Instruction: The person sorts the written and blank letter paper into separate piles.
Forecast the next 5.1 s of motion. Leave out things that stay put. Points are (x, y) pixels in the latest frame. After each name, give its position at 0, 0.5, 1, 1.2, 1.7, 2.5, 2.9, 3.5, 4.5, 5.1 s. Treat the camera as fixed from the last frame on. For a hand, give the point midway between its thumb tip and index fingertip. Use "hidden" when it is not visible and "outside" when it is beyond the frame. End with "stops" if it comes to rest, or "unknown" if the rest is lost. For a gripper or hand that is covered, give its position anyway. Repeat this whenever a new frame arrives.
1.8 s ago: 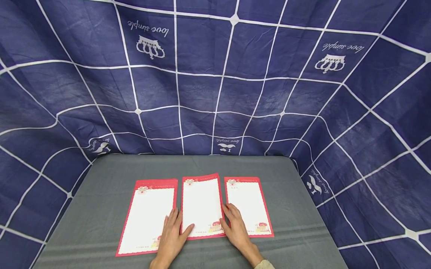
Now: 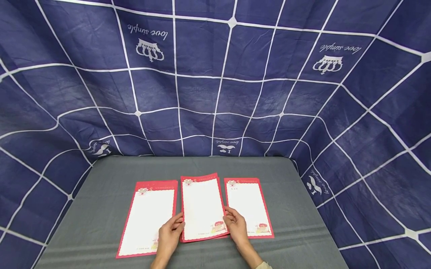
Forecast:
red-bordered blank letter paper: (203, 207) (200, 209) (196, 209) (192, 212) (181, 215) (168, 218) (162, 218) (157, 219) (152, 218) (151, 218)
left hand: (179, 221) (174, 223) (168, 225) (165, 227) (153, 231) (138, 235) (130, 236) (124, 236) (118, 235) (119, 237)
right hand: (221, 215) (219, 218) (215, 220) (211, 221) (201, 224) (187, 225) (181, 226) (177, 228) (169, 227) (168, 227)

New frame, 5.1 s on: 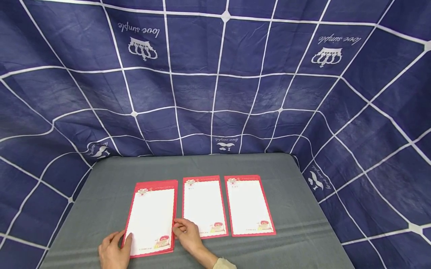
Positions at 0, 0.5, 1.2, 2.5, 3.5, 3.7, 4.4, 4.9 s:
left hand: (119, 239) (121, 240) (120, 238) (177, 226) (183, 227) (183, 227) (183, 225) (180, 221)
right hand: (169, 228) (170, 229) (173, 227) (206, 216) (219, 216) (219, 216) (218, 215) (220, 212)

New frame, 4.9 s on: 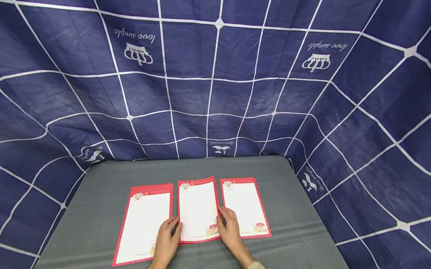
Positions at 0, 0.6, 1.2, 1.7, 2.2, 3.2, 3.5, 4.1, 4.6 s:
red-bordered written letter paper: (199, 209) (199, 209) (204, 209) (211, 209) (220, 210) (235, 208) (242, 207) (245, 209) (245, 210)
left hand: (176, 224) (177, 225) (181, 226) (187, 227) (195, 228) (211, 225) (219, 224) (224, 226) (225, 227)
right hand: (215, 214) (216, 215) (223, 213) (231, 214) (239, 215) (255, 216) (262, 216) stops

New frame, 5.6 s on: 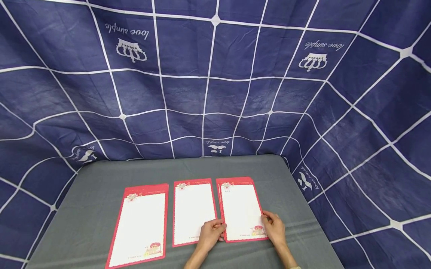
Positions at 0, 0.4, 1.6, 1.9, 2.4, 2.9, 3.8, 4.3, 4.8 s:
left hand: (224, 227) (222, 226) (195, 227) (188, 228) (178, 231) stops
right hand: (263, 217) (262, 216) (234, 210) (224, 213) (216, 218) (214, 221) stops

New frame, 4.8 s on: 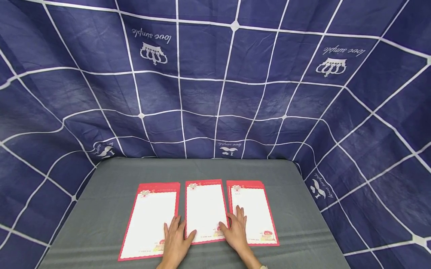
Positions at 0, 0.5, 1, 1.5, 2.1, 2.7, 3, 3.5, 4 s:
left hand: (188, 230) (187, 230) (187, 231) (188, 230) (188, 228) (184, 225) (183, 226) stops

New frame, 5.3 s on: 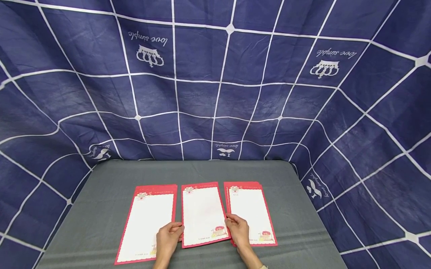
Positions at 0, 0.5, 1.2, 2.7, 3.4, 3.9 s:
red-bordered blank letter paper: (203, 214) (202, 213) (186, 215) (150, 222) stops
left hand: (179, 229) (176, 226) (157, 229) (115, 238) stops
right hand: (223, 221) (221, 218) (206, 220) (167, 231) (167, 234) (166, 235)

